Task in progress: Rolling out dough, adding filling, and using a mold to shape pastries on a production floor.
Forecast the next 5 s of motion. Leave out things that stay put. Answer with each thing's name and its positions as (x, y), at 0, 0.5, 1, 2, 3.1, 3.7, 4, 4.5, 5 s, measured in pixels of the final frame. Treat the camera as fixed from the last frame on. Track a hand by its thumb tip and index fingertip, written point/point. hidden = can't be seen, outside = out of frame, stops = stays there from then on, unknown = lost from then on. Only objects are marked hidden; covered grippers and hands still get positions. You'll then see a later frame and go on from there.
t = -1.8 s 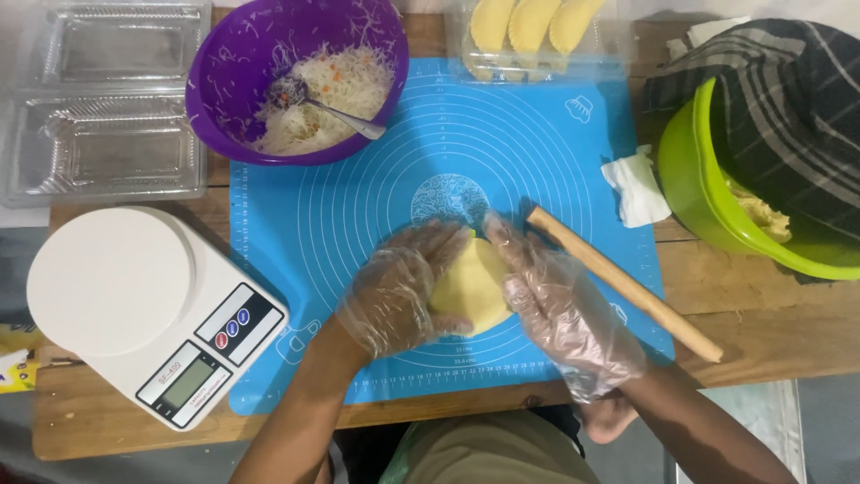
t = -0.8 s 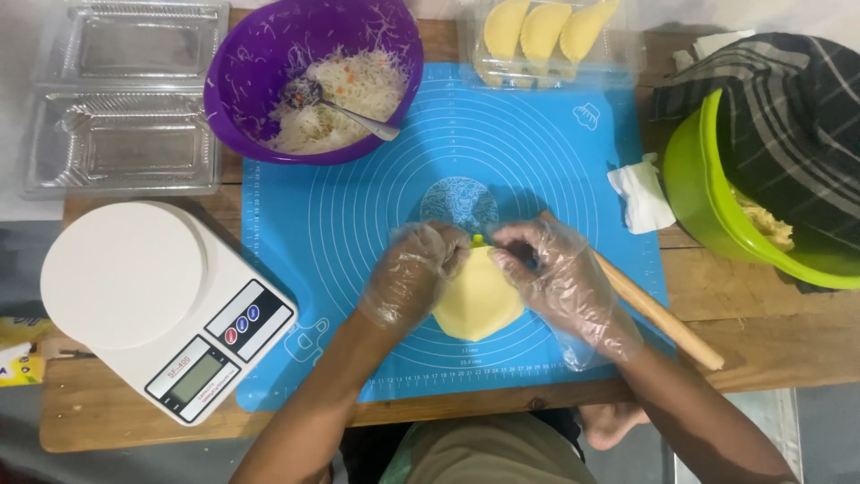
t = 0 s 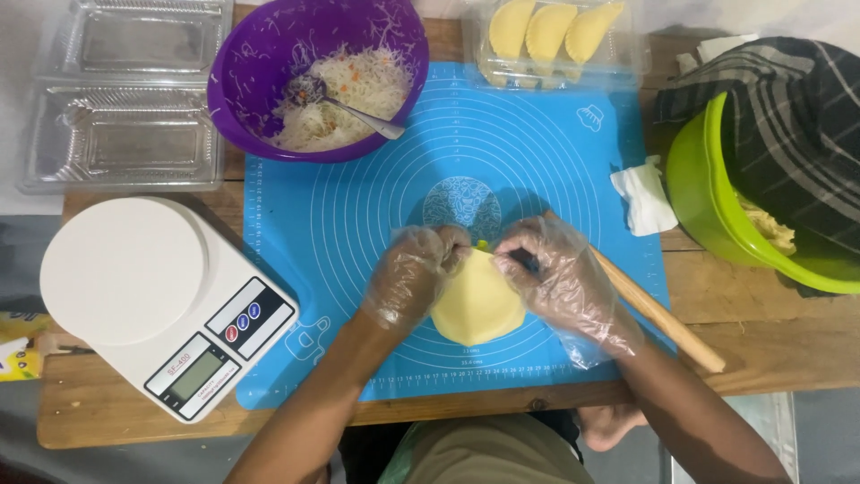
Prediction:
left hand: (462, 252)/(467, 254) (461, 254)/(468, 247) (467, 260)/(465, 261) (477, 246)/(469, 244) (481, 323)/(459, 242) (478, 339)/(463, 237) (471, 328)/(461, 238) (455, 311)/(458, 240) (451, 277)/(457, 230)
right hand: (500, 259)/(493, 254) (494, 265)/(494, 260) (494, 259)/(496, 253) (500, 251)/(492, 248) (501, 312)/(489, 242) (479, 323)/(502, 258) (493, 341)/(507, 271) (501, 344)/(510, 276) (499, 318)/(501, 251)

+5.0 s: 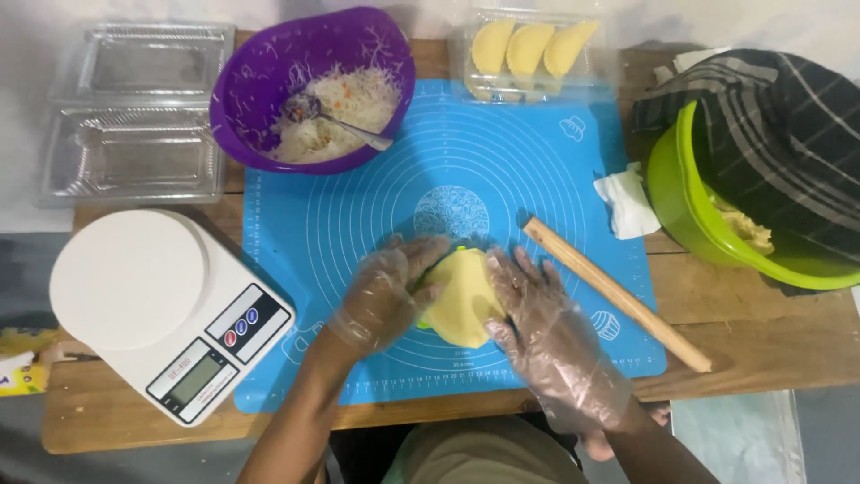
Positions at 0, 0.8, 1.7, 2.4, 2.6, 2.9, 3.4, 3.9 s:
purple bowl of shredded filling: (313, 91) (313, 91) (330, 124) (346, 121) stops
metal spoon: (341, 125) (341, 125) (341, 138) (349, 146) (346, 142) (349, 168) (348, 182) (353, 183)
left hand: (444, 281)/(449, 236) (382, 220)/(385, 200) (298, 187)/(225, 132) (336, 195)/(250, 160) (348, 193)/(258, 160) (348, 190)/(251, 156) (351, 193)/(254, 154) (358, 197)/(264, 155)
right hand: (490, 318)/(490, 254) (506, 314)/(507, 248) (397, 170)/(408, 163) (393, 177)/(408, 164) (384, 197)/(407, 179) (388, 222)/(400, 203) (365, 233)/(356, 216) (383, 217)/(355, 205)

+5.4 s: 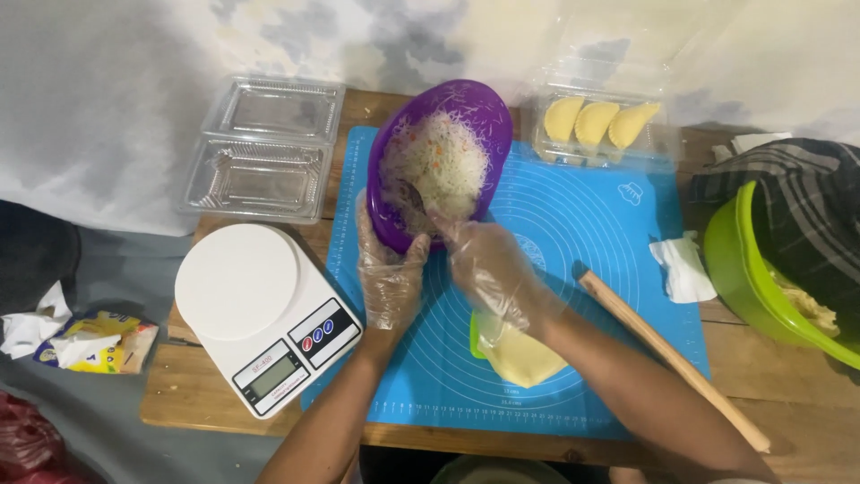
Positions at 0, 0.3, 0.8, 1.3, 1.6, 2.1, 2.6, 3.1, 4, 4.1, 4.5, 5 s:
purple bowl of shredded filling: (438, 167) (442, 167) (437, 164) (429, 161) (426, 170) (423, 170) (423, 168) (410, 157) (394, 144) stops
metal spoon: (427, 212) (433, 226) (450, 187) (585, 319) (592, 364) (579, 362) (589, 329) (435, 195) (430, 168) stops
spoonful of shredded filling: hidden hidden (420, 163) (553, 291) (558, 335) (533, 335) (530, 333) (530, 333) (530, 333) (531, 333) (539, 331) (532, 337)
left hand: (441, 229)/(367, 186) (443, 233)/(375, 187) (434, 228)/(361, 185) (428, 231)/(357, 191) (428, 232)/(357, 194) (424, 232)/(356, 195) (423, 230)/(353, 194) (405, 212)/(333, 187) (389, 205)/(328, 187) (391, 212)/(328, 191) (456, 306)/(442, 272) (478, 346)/(481, 313)
right hand: (451, 258)/(436, 249) (456, 240)/(441, 231) (490, 213)/(468, 196) (639, 349)/(600, 326) (635, 410)/(605, 365) (637, 476)/(598, 372) (643, 348)/(597, 335) (485, 198)/(480, 183) (549, 360)/(534, 342) (549, 358)/(524, 339) (593, 340)/(566, 321) (539, 366)/(543, 345)

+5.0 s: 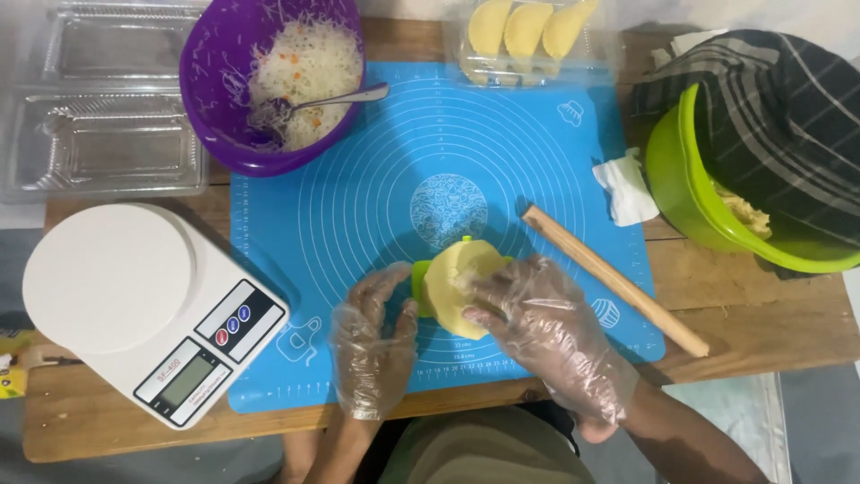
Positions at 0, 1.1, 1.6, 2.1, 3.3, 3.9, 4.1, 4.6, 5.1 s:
round yellow dough sheet: (468, 288) (473, 290) (473, 289) (469, 294) (487, 287) (476, 288) stops
green plastic pastry mold: (464, 286) (467, 288) (468, 288) (466, 291) (481, 283) (471, 287) stops
left hand: (407, 302)/(403, 267) (449, 331)/(416, 249) (449, 335)/(414, 251) (437, 333)/(412, 254) (460, 329)/(436, 243) (432, 336)/(406, 255) (429, 341)/(403, 272) (451, 335)/(424, 265) (453, 330)/(421, 259)
right hand: (477, 311)/(480, 287) (525, 296)/(518, 254) (522, 308)/(505, 275) (541, 282)/(538, 235) (519, 295)/(520, 249) (539, 284)/(529, 252) (544, 304)/(533, 265) (526, 340)/(491, 318) (512, 329)/(495, 315)

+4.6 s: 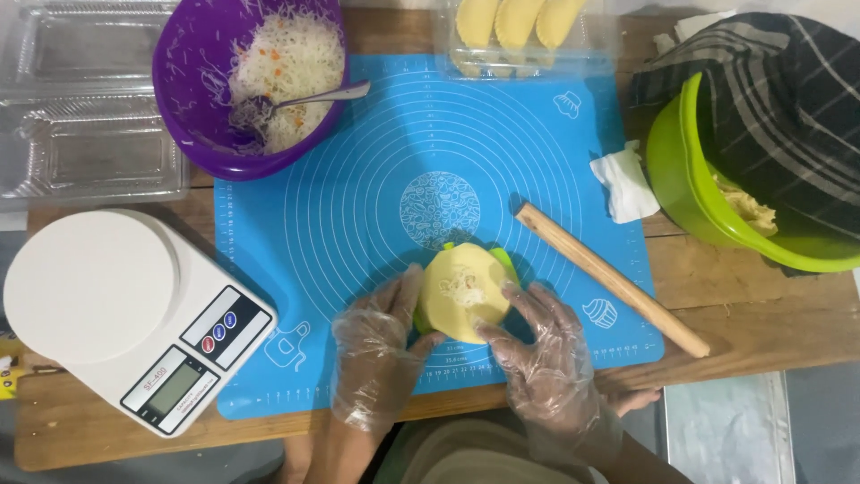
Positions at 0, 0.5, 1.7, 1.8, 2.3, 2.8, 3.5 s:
right hand: (518, 347)/(480, 325) (503, 335)/(483, 323) (454, 259)/(459, 202) (455, 256)/(461, 199) (473, 234)/(470, 178) (513, 204)/(470, 181) (492, 233)/(476, 214)

